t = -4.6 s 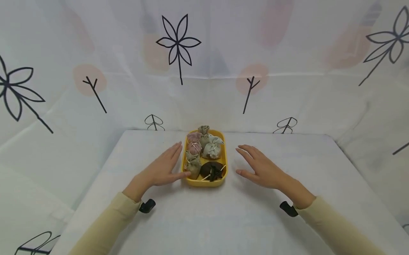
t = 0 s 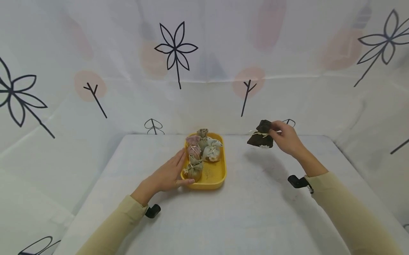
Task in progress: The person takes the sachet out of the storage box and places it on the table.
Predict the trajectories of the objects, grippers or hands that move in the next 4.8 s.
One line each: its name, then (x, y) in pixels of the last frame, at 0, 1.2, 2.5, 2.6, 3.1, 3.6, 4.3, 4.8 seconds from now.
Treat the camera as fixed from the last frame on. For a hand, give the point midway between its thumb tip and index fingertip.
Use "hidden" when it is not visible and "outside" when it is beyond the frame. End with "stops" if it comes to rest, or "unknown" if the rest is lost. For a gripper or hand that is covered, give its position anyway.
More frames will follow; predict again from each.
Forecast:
dark brown sachet: (261, 137) (266, 142) stops
right hand: (276, 128) (280, 134) (285, 140) (284, 141) (275, 145) (262, 149) (245, 154) (236, 156)

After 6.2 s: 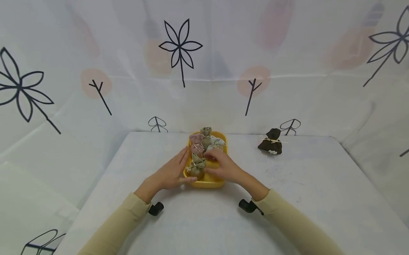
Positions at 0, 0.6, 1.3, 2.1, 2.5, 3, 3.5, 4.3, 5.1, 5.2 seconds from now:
olive green sachet: (197, 168) (197, 167) (199, 166) (211, 160) (217, 157) (228, 148) (238, 142) (247, 141) stops
right hand: (208, 164) (202, 164) (205, 161) (214, 155) (221, 151) (233, 143) (243, 137) (254, 135) stops

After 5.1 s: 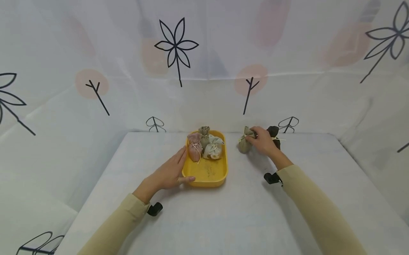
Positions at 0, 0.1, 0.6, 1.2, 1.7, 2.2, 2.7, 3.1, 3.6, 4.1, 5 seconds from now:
right hand: (254, 134) (254, 134) (256, 135) (259, 133) (251, 135) (236, 139) (225, 142) (221, 143) (220, 145) (219, 145) (220, 140)

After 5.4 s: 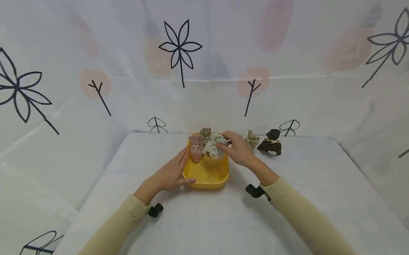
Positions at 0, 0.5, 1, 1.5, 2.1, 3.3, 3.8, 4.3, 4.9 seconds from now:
white floral sachet: (215, 147) (224, 147) (238, 148) (249, 150) (261, 151) (269, 152) stops
right hand: (222, 142) (231, 143) (244, 144) (259, 147) (273, 147) (283, 148) (284, 146) (270, 144) (248, 144)

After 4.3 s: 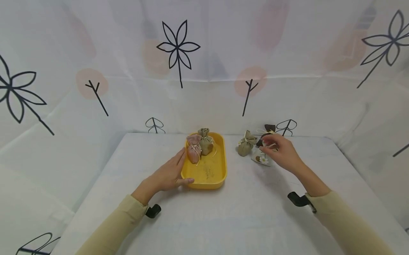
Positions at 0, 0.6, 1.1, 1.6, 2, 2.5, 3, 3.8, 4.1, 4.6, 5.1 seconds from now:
pink sachet: (194, 149) (194, 149) (194, 149) (194, 149) (194, 149) (194, 150) (193, 151) (199, 148) (204, 147) (219, 147) (235, 149)
right hand: (268, 144) (246, 144) (225, 145) (208, 148) (204, 146) (199, 149) (201, 148) (207, 144) (213, 144) (228, 144) (244, 146)

